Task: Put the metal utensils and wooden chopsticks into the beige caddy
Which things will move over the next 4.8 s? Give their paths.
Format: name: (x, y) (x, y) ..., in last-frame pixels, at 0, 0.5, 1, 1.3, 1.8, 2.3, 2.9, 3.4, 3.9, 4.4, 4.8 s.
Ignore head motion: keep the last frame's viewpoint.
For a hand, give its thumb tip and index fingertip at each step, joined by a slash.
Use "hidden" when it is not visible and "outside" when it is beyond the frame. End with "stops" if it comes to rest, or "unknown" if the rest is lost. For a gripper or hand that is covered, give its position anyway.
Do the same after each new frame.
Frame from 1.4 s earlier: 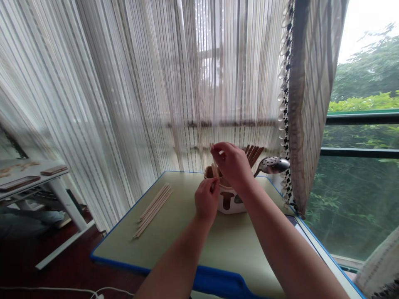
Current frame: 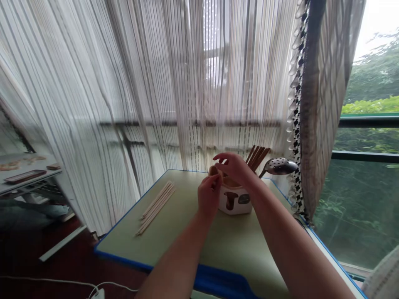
wrapped light wooden chopsticks: hidden hidden hidden hidden hidden (155, 216) (167, 207) (166, 210) (172, 207) (177, 200) (184, 194)
left hand: (219, 180)/(221, 176) (189, 182)/(185, 173) (170, 196)/(174, 196) (169, 196)/(173, 195) (173, 194)/(174, 195) (175, 194)/(177, 198) (178, 191)/(180, 192) (174, 193)/(177, 193) (190, 203)/(184, 203) (185, 193)/(185, 194) (188, 192)/(189, 191)
right hand: (217, 164)/(213, 160) (207, 162)/(205, 156) (190, 195)/(191, 192) (191, 193)/(191, 192) (191, 194)/(190, 193) (194, 191)/(193, 193) (192, 192)/(191, 192) (191, 192)/(190, 194) (196, 190)/(194, 192) (194, 190)/(193, 192) (194, 186)/(195, 189)

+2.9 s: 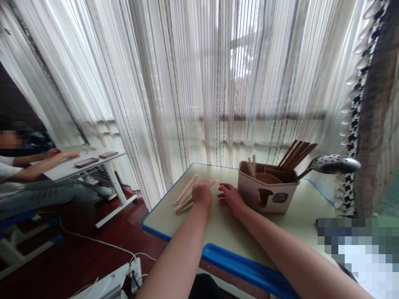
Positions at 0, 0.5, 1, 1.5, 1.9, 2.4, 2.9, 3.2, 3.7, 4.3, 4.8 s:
wrapped light wooden chopsticks: (197, 197) (197, 200) (202, 198) (207, 192) (215, 186) (223, 183) (223, 183) (228, 175) (268, 152) (281, 155) (261, 169)
left hand: (207, 184)/(208, 185) (203, 185)/(205, 186) (219, 196)/(213, 196) (215, 186)/(215, 187) (219, 185)/(219, 184) (218, 190)/(220, 189) (220, 189)/(225, 187) (223, 187)/(224, 188) (257, 170)/(255, 168) (254, 175)/(253, 171) (252, 173)/(252, 169)
right hand: (221, 186)/(220, 185) (221, 186)/(219, 188) (225, 184)/(223, 186) (224, 183)/(222, 186) (226, 180)/(225, 183) (235, 172)/(235, 174) (229, 175)/(230, 173) (236, 156)/(237, 152) (278, 133)/(280, 129) (276, 141)/(277, 136) (260, 168)/(259, 165)

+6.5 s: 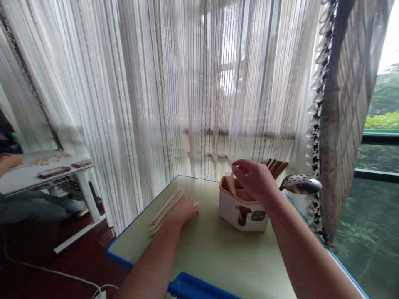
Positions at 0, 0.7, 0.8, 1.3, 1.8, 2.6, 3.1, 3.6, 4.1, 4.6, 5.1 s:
wrapped light wooden chopsticks: (176, 218) (192, 193) (194, 189) (204, 195) (198, 185) (213, 160) (232, 155) (229, 168) (220, 172) (224, 172) (223, 174)
left hand: (197, 211)/(194, 205) (197, 189)/(197, 190) (198, 187)/(197, 187) (206, 190)/(205, 189) (194, 180)/(193, 179) (196, 180)/(194, 174) (234, 144)/(228, 138) (228, 149)/(227, 146) (222, 162)/(221, 160) (226, 169)/(226, 169) (225, 178)/(226, 178)
right hand: (236, 167)/(233, 167) (206, 190)/(205, 185) (207, 188)/(207, 184) (212, 182)/(210, 180) (206, 194)/(202, 191) (218, 176)/(214, 175) (244, 162)/(239, 160) (234, 174)/(229, 174) (234, 174)/(230, 173) (236, 174)/(230, 170) (234, 181)/(229, 182)

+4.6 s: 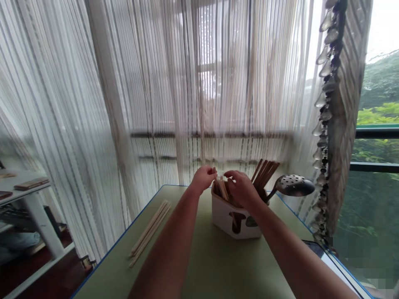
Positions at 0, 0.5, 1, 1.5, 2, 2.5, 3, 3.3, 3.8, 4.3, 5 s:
wrapped light wooden chopsticks: hidden hidden hidden hidden hidden hidden (151, 233) (150, 233) (193, 218) (202, 222) (208, 211)
left hand: (219, 175)/(219, 174) (220, 186)/(220, 185) (210, 186)/(207, 179) (160, 211)/(160, 209) (165, 216)/(167, 217) (166, 215)/(167, 214) (163, 217)/(165, 218) (165, 211)/(167, 211) (193, 218)/(195, 217) (203, 227)/(203, 221) unknown
right hand: (230, 180)/(223, 176) (229, 188)/(224, 190) (236, 181)/(226, 176) (179, 243)/(175, 236) (188, 226)/(187, 223) (193, 222)/(193, 220) (191, 227)/(190, 228) (190, 228)/(189, 230) (210, 211)/(209, 205) (225, 206)/(223, 202) (215, 208)/(213, 200)

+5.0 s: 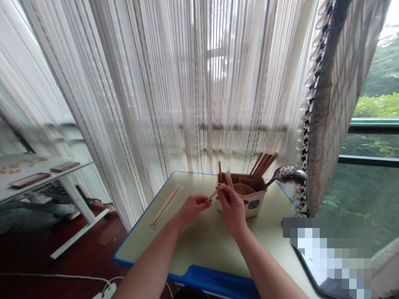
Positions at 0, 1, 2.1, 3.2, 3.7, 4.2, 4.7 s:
wrapped light wooden chopsticks: (214, 194) (216, 165) (220, 163) (220, 178) (219, 177) (222, 178) (222, 180)
right hand: (219, 192)/(218, 187) (226, 152)/(224, 148) (222, 156)/(219, 149) (224, 173)/(220, 171) (228, 175)/(223, 174) (228, 173)/(225, 172) (228, 171)/(225, 170)

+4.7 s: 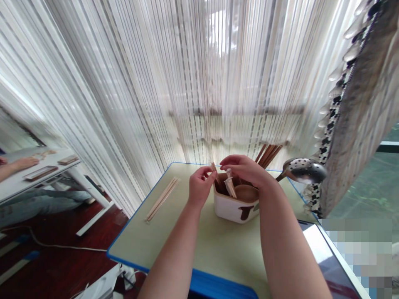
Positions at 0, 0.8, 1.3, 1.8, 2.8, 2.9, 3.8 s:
wrapped light wooden chopsticks: (165, 200) (166, 195) (166, 197) (172, 201) (192, 210) (189, 208) (212, 183)
left hand: (215, 172)/(213, 169) (164, 203)/(165, 196) (162, 208)/(165, 204) unknown
right hand: (223, 168)/(220, 166) (180, 185)/(176, 177) (200, 218)/(197, 217) (209, 221)/(206, 214) (197, 220)/(194, 216) (195, 207)/(191, 204) (210, 173)/(210, 172)

